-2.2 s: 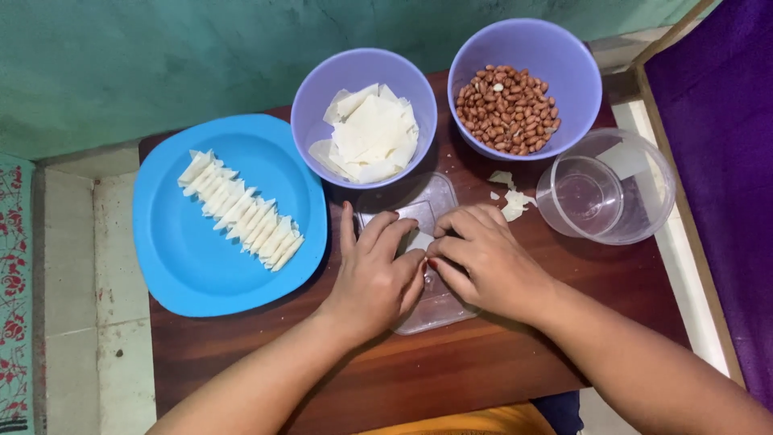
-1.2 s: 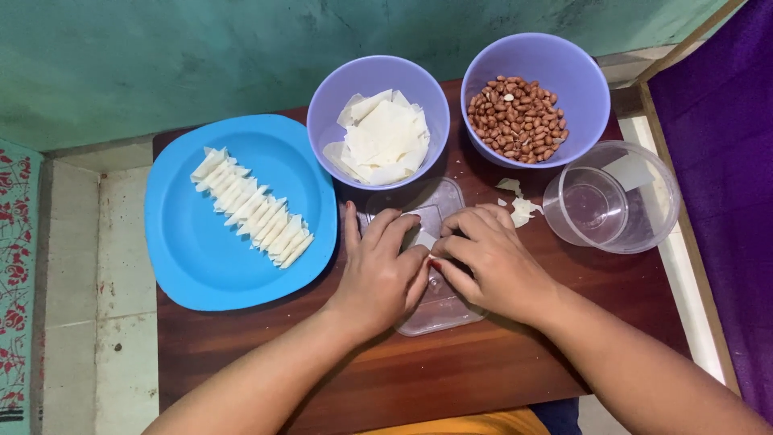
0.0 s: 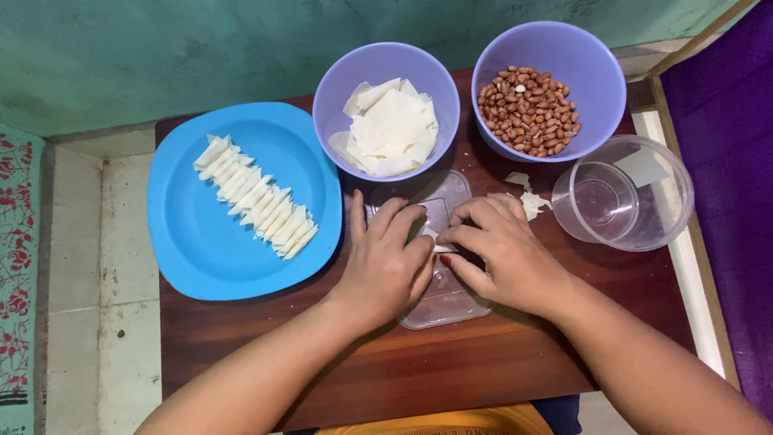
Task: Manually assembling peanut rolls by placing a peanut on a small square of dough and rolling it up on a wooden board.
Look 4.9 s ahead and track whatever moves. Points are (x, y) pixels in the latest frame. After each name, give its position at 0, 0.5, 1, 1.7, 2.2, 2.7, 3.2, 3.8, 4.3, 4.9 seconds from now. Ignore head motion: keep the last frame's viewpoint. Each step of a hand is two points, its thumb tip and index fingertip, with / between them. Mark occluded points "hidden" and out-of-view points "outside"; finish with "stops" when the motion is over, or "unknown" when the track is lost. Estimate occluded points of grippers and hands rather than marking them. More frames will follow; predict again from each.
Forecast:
white dough wrapper roll: (440, 248) (438, 246) (443, 246) (452, 269) (452, 263) (437, 269) (431, 253) (437, 257) (439, 260) (437, 251)
left hand: (433, 249)/(430, 241) (435, 252)/(434, 241) (435, 246)/(436, 241) (437, 276)/(441, 284) (425, 259)/(440, 256) (447, 276)/(455, 260) (433, 263)/(433, 247) (436, 267)/(431, 254) (445, 268)/(442, 259) (428, 256)/(423, 250)
right hand: (447, 258)/(447, 240) (445, 253)/(449, 246) (457, 245)/(451, 231) (453, 277)/(448, 265) (461, 268)/(460, 263) (451, 266)/(457, 278) (472, 250)/(452, 255) (451, 269)/(444, 253) (452, 262)/(448, 261) (453, 261)/(448, 249)

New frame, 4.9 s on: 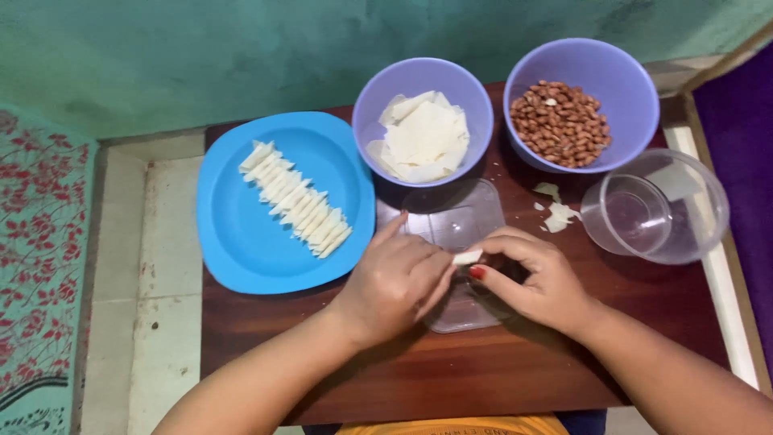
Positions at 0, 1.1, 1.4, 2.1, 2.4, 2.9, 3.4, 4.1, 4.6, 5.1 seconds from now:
white dough wrapper roll: (461, 259) (248, 160) (249, 160) (249, 158) (248, 158) (255, 160) stops
left hand: (454, 262)/(449, 256) (234, 169)/(233, 160) (235, 168)/(236, 163) (235, 168)/(235, 165) (233, 167)/(235, 164) (243, 165)/(244, 151) (300, 182)/(254, 159) (338, 168)/(326, 133) (417, 146)/(431, 130) (399, 122)/(411, 107)
right hand: (477, 269)/(472, 258) (476, 288)/(467, 274) (476, 289)/(467, 276) (475, 288)/(465, 276) (473, 287)/(465, 276) (472, 284)/(464, 274) (473, 284)/(464, 275) (476, 282)/(467, 273) (480, 284)/(474, 278) (479, 278)/(475, 277)

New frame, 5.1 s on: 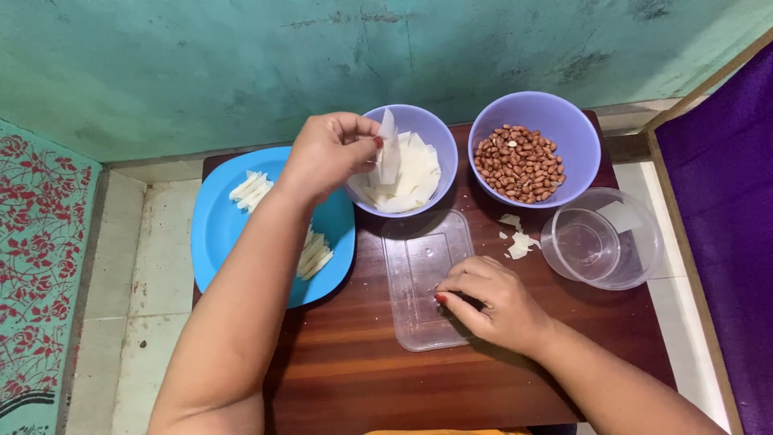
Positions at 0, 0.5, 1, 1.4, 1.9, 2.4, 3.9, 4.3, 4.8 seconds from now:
white dough wrapper roll: (386, 147) (402, 168) (438, 280) (427, 278) (424, 269) (432, 271) (428, 265) (419, 272) (418, 266)
left hand: (371, 149)/(383, 135) (382, 163)/(386, 155) (402, 278)/(413, 256) (416, 319)/(411, 305) (430, 333)/(429, 306) (430, 333)/(431, 301) (417, 303)/(422, 278) (421, 302)/(422, 284) (424, 297)/(423, 286)
right hand: (441, 293)/(438, 292) (445, 284)/(439, 279) (457, 257)/(452, 245) (443, 286)/(428, 271) (438, 279)/(436, 265) (569, 218)/(562, 204) (453, 290)/(441, 278) (435, 288)/(427, 281) (434, 288)/(415, 267)

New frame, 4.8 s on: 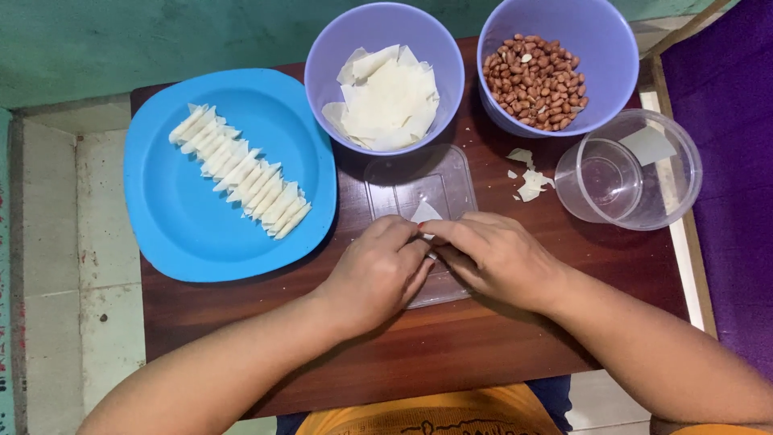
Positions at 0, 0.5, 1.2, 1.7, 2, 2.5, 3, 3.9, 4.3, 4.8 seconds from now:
right hand: (444, 246)/(423, 223) (443, 246)/(417, 225) (443, 244)/(413, 229) (445, 248)/(420, 219) (443, 246)/(419, 221) (441, 251)/(417, 221) (439, 249)/(416, 221) (449, 247)/(421, 212) (461, 235)/(422, 204) (442, 252)/(440, 243)

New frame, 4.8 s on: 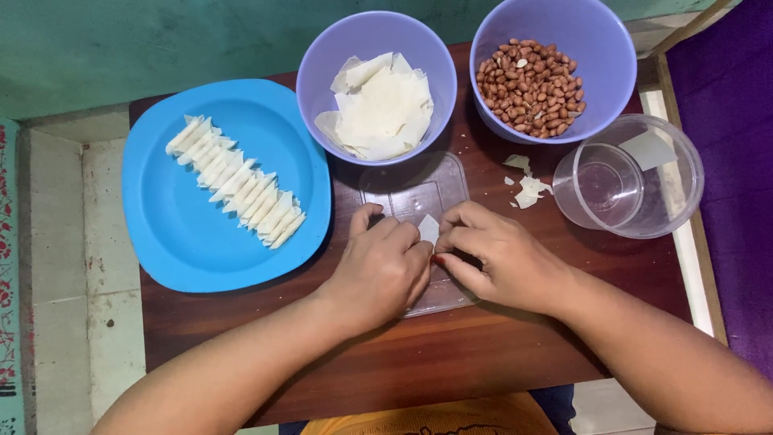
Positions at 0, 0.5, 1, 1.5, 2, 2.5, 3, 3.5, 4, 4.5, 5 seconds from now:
white dough wrapper roll: (429, 233) (430, 231) (435, 236) (433, 234) (431, 230) (432, 231) (433, 228) (435, 228) (444, 244) (453, 258) (462, 248)
left hand: (428, 253)/(426, 249) (431, 253)/(428, 247) (430, 252)/(428, 244) (430, 250)/(426, 242) (430, 241)/(427, 236) (430, 242)/(429, 236) (432, 239)/(430, 231) (432, 237)/(429, 227) (434, 255)/(432, 253) (436, 268)/(440, 264) (444, 273)/(458, 250)
right hand: (443, 259)/(441, 250) (444, 252)/(444, 247) (467, 235)/(447, 235) (465, 239)/(443, 234) (442, 247)/(444, 238) (445, 243)/(444, 231) (442, 241)/(442, 232) (443, 235)/(445, 229) (449, 252)/(442, 232) (453, 259)/(448, 255) (458, 260)/(449, 251)

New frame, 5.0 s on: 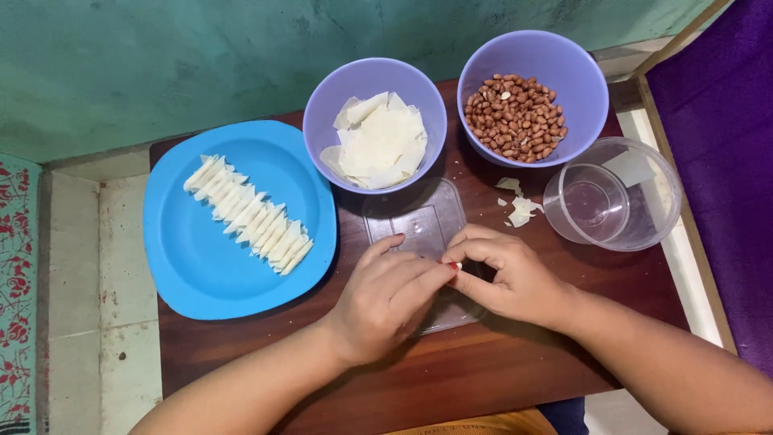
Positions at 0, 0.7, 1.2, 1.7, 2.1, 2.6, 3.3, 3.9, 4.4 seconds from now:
white dough wrapper roll: (455, 266) (356, 210) (183, 170) (193, 174) (197, 174) stops
thin white dough sheet: hidden hidden hidden hidden hidden hidden hidden (399, 138) (376, 114)
left hand: (439, 289)/(450, 267) (336, 222)/(345, 213) (172, 181)/(176, 173) (180, 183)/(180, 177) (179, 185)/(186, 182) (174, 187)/(184, 178) (276, 189)/(263, 154) (381, 155)/(385, 149) (362, 124)/(359, 118)
right hand: (452, 277)/(444, 269) (448, 276)/(443, 246) (449, 286)/(439, 265) (451, 286)/(439, 269) (450, 288)/(439, 274) (450, 288)/(440, 276) (431, 318)/(412, 265) stops

